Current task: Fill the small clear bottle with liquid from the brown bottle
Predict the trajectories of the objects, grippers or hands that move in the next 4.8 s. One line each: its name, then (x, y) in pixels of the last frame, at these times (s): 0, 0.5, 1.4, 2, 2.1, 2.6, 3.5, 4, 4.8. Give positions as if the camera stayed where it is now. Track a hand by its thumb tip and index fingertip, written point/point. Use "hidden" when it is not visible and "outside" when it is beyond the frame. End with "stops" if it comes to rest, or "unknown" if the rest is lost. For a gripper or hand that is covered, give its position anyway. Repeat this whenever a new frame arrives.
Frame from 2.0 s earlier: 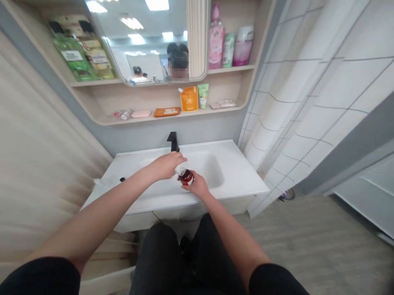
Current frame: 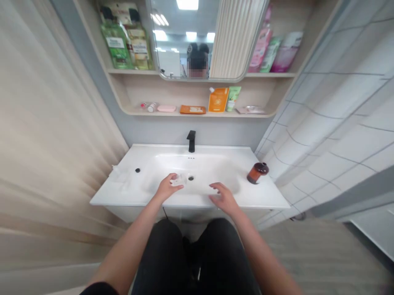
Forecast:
small clear bottle: (178, 180) (186, 186) (189, 188) (189, 188) (190, 188) stops
white pump top with tube: (124, 185) (124, 185) (121, 187) (169, 179) (172, 178) (189, 179) stops
left hand: (182, 185)/(177, 176) (186, 191)/(186, 180) (126, 189)/(121, 188) (172, 181)/(172, 177) (174, 180)/(174, 176) (189, 182)/(192, 178) (188, 179)/(190, 174) (189, 180)/(190, 174) (190, 182)/(190, 175)
right hand: (211, 196)/(209, 186) (184, 196)/(187, 180) (187, 197)/(190, 182) (189, 196)/(190, 181) (190, 195)/(191, 181) (189, 196)/(190, 180) (190, 193)/(193, 180) stops

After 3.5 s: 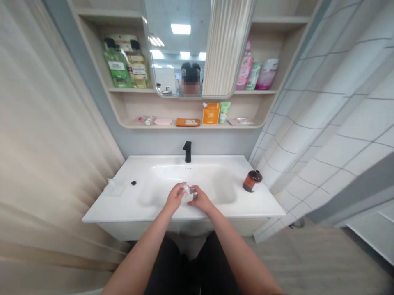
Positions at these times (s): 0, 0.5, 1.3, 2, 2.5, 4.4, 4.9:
small clear bottle: (188, 197) (189, 197) (189, 197) (189, 197) (190, 197) (106, 206) (102, 204)
white pump top with tube: (186, 188) (187, 189) (186, 189) (186, 189) (186, 188) (100, 204) (97, 200)
left hand: (185, 190)/(187, 185) (186, 191)/(187, 185) (187, 193)/(187, 186) (187, 192)/(186, 187) (188, 192)/(186, 187) (117, 205)/(102, 205) (112, 201)/(90, 199)

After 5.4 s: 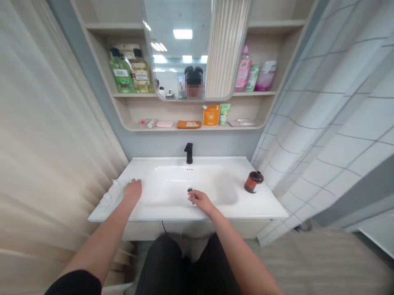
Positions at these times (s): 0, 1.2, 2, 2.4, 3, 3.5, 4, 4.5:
brown bottle: (253, 182) (253, 182) (244, 182) (206, 187) (195, 195) stops
small black cap: (134, 180) (176, 194) (177, 193) (175, 191) (193, 184) stops
left hand: (139, 187)/(140, 184) (176, 197)/(178, 197) (177, 197)/(179, 192) (177, 194)/(177, 191) (197, 185)/(199, 179) (192, 188)/(193, 183) (193, 188)/(190, 183) (191, 187)/(191, 185)
right hand: (189, 198)/(188, 196) (255, 190)/(274, 188) (237, 182)/(247, 180) (200, 190)/(208, 182) (191, 197)/(195, 188) (190, 200)/(192, 189) stops

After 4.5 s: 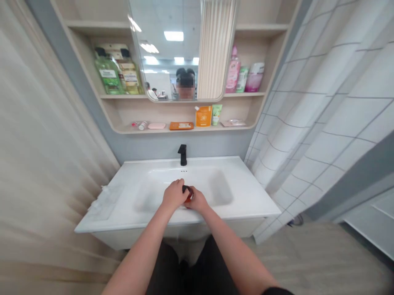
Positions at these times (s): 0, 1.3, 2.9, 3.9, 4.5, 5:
small clear bottle: (98, 211) (98, 211) (98, 211) (98, 211) (107, 209) (115, 207)
brown bottle: (188, 197) (188, 197) hidden (243, 177) stops
white pump top with tube: (95, 204) (95, 204) (95, 204) (95, 204) (103, 206) (110, 207)
small black cap: (185, 188) (186, 188) hidden (246, 169) stops
left hand: (185, 189)/(185, 187) (186, 188)/(186, 188) (169, 203)/(166, 206) (161, 201)/(161, 197) unknown

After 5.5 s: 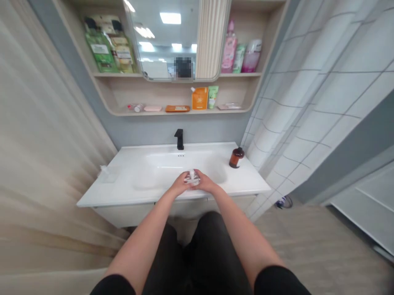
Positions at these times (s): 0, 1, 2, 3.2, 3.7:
white pump top with tube: (192, 175) (186, 174) (186, 173) (118, 181) (118, 181)
left hand: (193, 183)/(192, 173) (189, 179)/(185, 174) (189, 179)/(184, 173) (125, 182)/(119, 185) (122, 184)/(116, 182)

